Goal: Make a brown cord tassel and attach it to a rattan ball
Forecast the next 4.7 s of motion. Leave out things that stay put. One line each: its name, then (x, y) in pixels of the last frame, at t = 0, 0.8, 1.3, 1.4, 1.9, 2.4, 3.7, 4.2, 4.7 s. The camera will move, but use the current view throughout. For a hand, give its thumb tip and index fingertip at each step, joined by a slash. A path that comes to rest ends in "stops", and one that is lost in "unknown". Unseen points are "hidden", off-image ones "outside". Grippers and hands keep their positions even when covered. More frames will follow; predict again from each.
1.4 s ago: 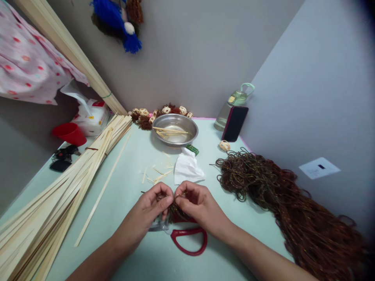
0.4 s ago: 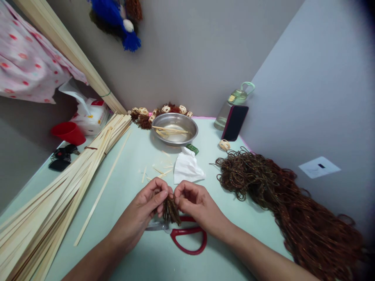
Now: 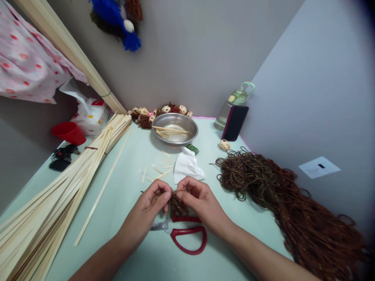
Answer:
small brown cord tassel: (177, 206) (171, 208) (170, 207) (171, 207) (171, 211) (171, 213) (172, 209) (169, 210) (174, 210)
left hand: (171, 191)/(171, 197) (173, 197)/(171, 194) (173, 195)/(171, 193) (174, 196)/(172, 194) (171, 194)/(169, 200) (174, 196)/(170, 202) (174, 194)/(171, 200) (172, 192)/(170, 197) (177, 197)/(174, 202)
right hand: (175, 192)/(179, 195) (174, 191)/(175, 197) (175, 190)/(181, 205) (176, 189)/(178, 200) (173, 198)/(175, 200) (173, 202)/(177, 203) (174, 197)/(177, 198) (173, 197)/(175, 198) (175, 190)/(184, 209)

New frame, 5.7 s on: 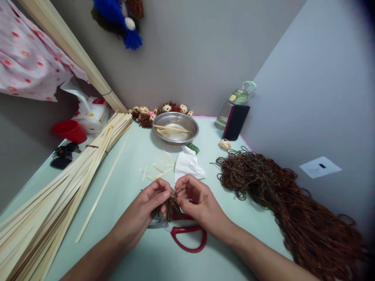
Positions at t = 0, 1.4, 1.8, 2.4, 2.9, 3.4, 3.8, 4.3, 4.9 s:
right hand: (175, 200)/(176, 192) (177, 200)/(176, 195) (179, 205)/(176, 198) (179, 206)/(177, 200) (176, 203)/(178, 199) (176, 201)/(177, 199) (177, 198)/(178, 198) (179, 187)/(179, 197) (178, 191)/(179, 188)

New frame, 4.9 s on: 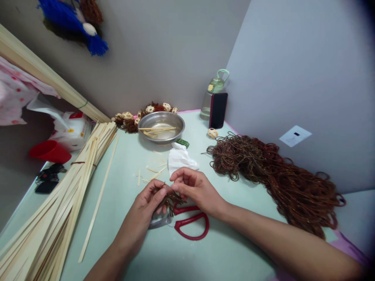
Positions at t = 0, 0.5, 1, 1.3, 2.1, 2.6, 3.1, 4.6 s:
small brown cord tassel: (172, 201) (169, 206) (168, 207) (167, 207) (169, 206) (170, 204) (167, 201) (171, 204)
right hand: (170, 186)/(172, 183) (169, 187)/(180, 196) (167, 193)/(171, 194) (167, 199)/(172, 198) (169, 201)/(175, 198) (170, 185)/(174, 192) (168, 192)/(172, 197) (170, 184)/(177, 193)

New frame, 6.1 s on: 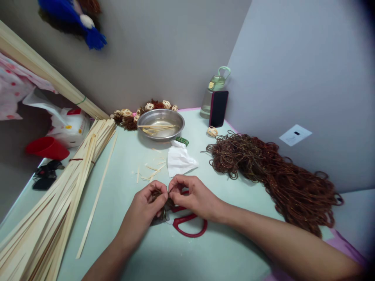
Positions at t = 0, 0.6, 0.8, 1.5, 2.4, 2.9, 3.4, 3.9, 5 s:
left hand: (168, 191)/(165, 196) (165, 188)/(163, 194) (168, 188)/(166, 192) (166, 186)/(165, 190) (164, 185)/(164, 190) (168, 187)/(167, 188) (166, 186)/(164, 189) (168, 188)/(165, 190) (167, 189)/(165, 195)
right hand: (172, 197)/(169, 196) (171, 198)/(172, 196) (171, 195)/(172, 195) (172, 176)/(172, 183) (171, 194)/(173, 194) (169, 185)/(171, 188) (170, 195)/(171, 197) (174, 175)/(177, 187) (169, 195)/(168, 195)

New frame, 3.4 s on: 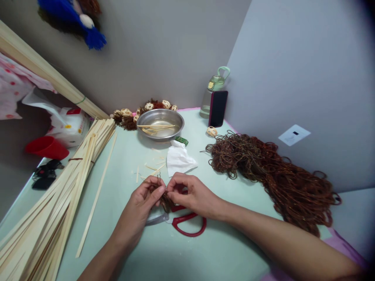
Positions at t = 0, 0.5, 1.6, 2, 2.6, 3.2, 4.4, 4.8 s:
left hand: (165, 185)/(164, 188) (167, 186)/(165, 189) (167, 188)/(165, 194) (168, 189)/(164, 193) (165, 185)/(163, 193) (172, 190)/(171, 192) (169, 188)/(166, 192) (162, 183)/(163, 186)
right hand: (169, 194)/(170, 196) (173, 174)/(176, 186) (169, 194)/(168, 193) (169, 194)/(169, 193) (172, 195)/(171, 193) (170, 184)/(172, 189) (169, 181)/(172, 183) (168, 193)/(170, 196)

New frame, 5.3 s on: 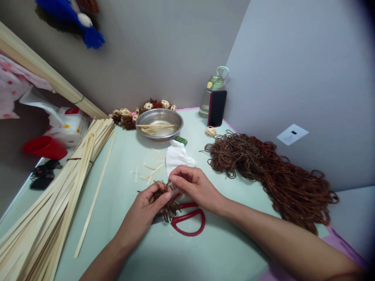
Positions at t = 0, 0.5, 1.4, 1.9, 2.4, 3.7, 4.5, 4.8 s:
small brown cord tassel: (168, 206) (162, 197) (163, 198) (167, 196) (166, 199) (166, 199) stops
left hand: (171, 189)/(168, 196) (161, 182)/(163, 185) (160, 182)/(159, 185) (165, 185)/(165, 187) (166, 187)/(164, 193) (165, 186)/(164, 189) (166, 186)/(165, 185) (167, 188)/(167, 189)
right hand: (169, 179)/(171, 187) (167, 193)/(170, 193) (164, 189)/(170, 194) (168, 183)/(171, 188) (171, 193)/(170, 192) (169, 192)/(172, 192) (166, 187)/(171, 190) (168, 189)/(171, 190)

